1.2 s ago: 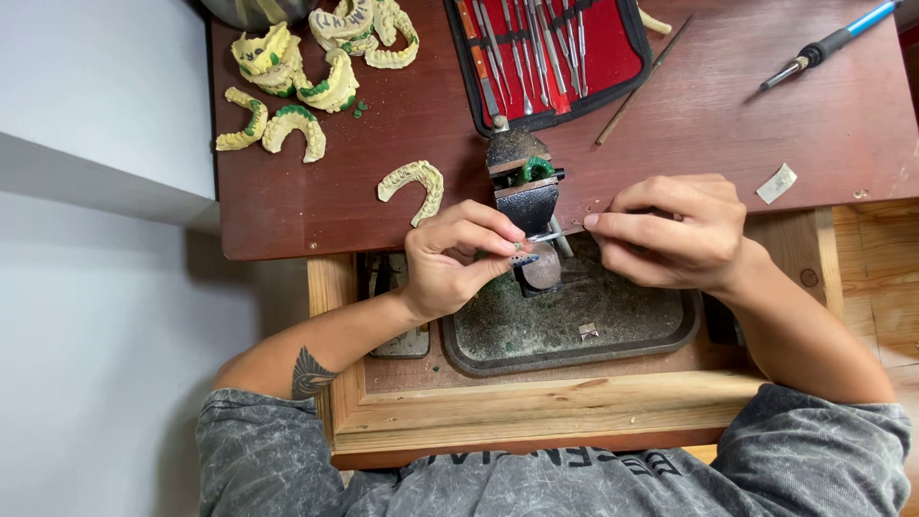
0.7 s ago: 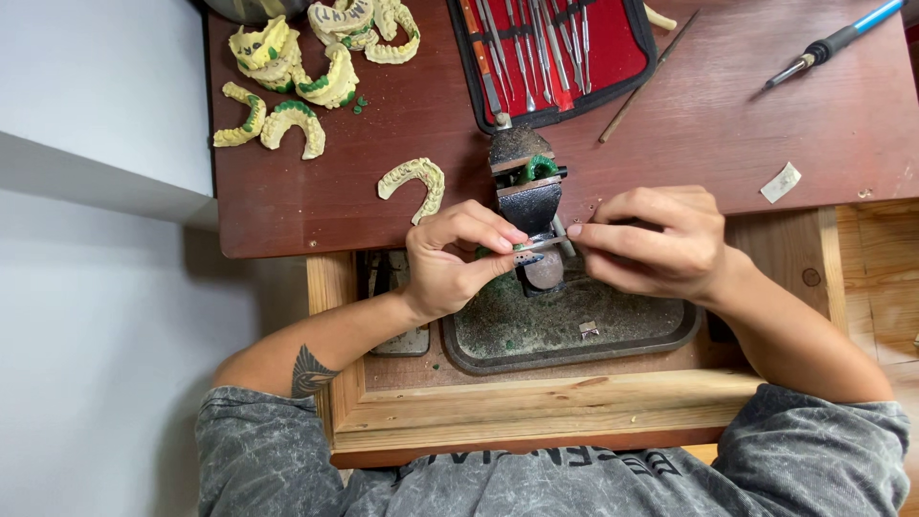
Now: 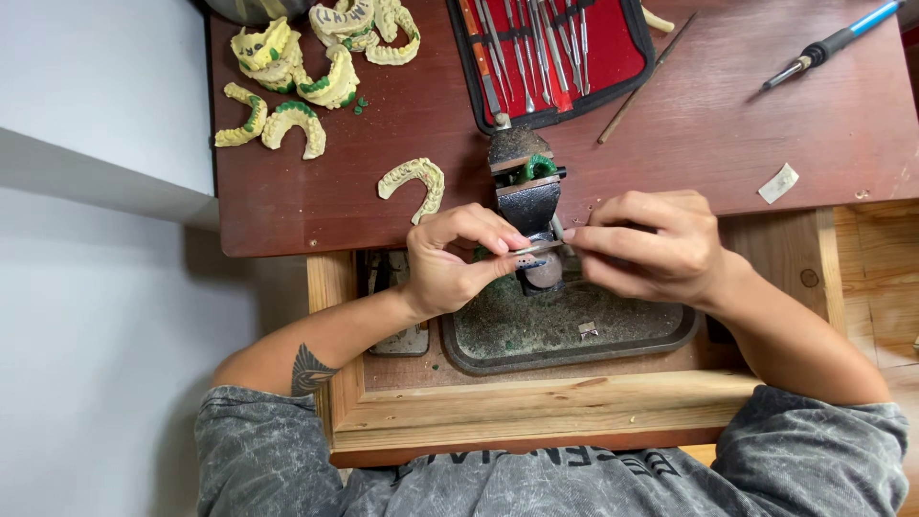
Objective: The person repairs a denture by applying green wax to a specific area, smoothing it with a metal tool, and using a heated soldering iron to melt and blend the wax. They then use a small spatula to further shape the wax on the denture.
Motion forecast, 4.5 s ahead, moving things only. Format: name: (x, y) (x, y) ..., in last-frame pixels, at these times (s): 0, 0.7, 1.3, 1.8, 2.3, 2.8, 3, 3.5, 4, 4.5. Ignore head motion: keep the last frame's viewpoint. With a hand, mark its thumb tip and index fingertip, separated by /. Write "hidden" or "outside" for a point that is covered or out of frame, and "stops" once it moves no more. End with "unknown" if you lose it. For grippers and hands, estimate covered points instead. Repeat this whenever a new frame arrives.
slim metal file: (547, 244) (549, 241) (567, 230) (567, 230) (557, 241) (547, 243) (553, 243) (552, 243) (561, 229) (556, 241)
right hand: (578, 241)/(577, 247) (580, 246)/(576, 242) (600, 216)/(596, 225) (598, 219)/(596, 230) (586, 231)/(583, 241) (576, 239)/(571, 244) (577, 239)/(574, 246) (577, 241)/(573, 246) (591, 222)/(588, 231) (588, 232)/(585, 240)

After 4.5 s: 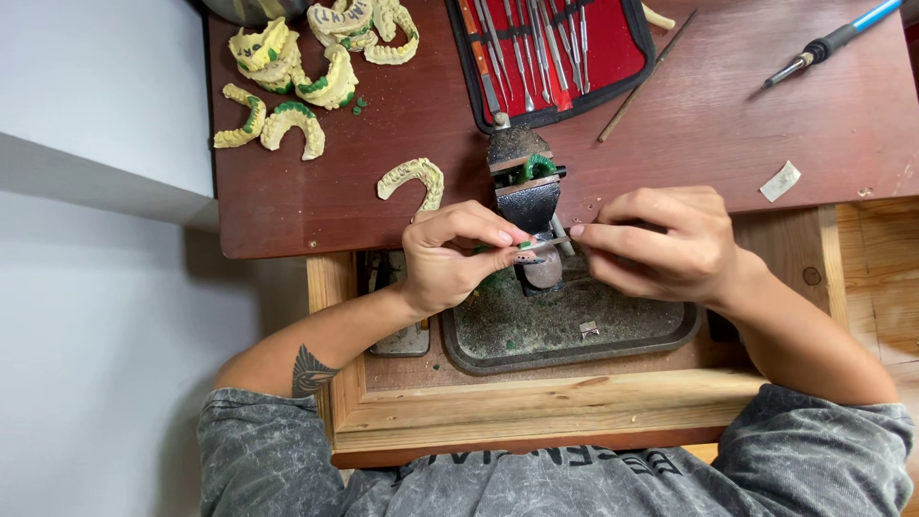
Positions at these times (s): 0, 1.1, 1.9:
right hand: (587, 233)/(585, 241) (580, 248)/(576, 242) (598, 223)/(592, 220)

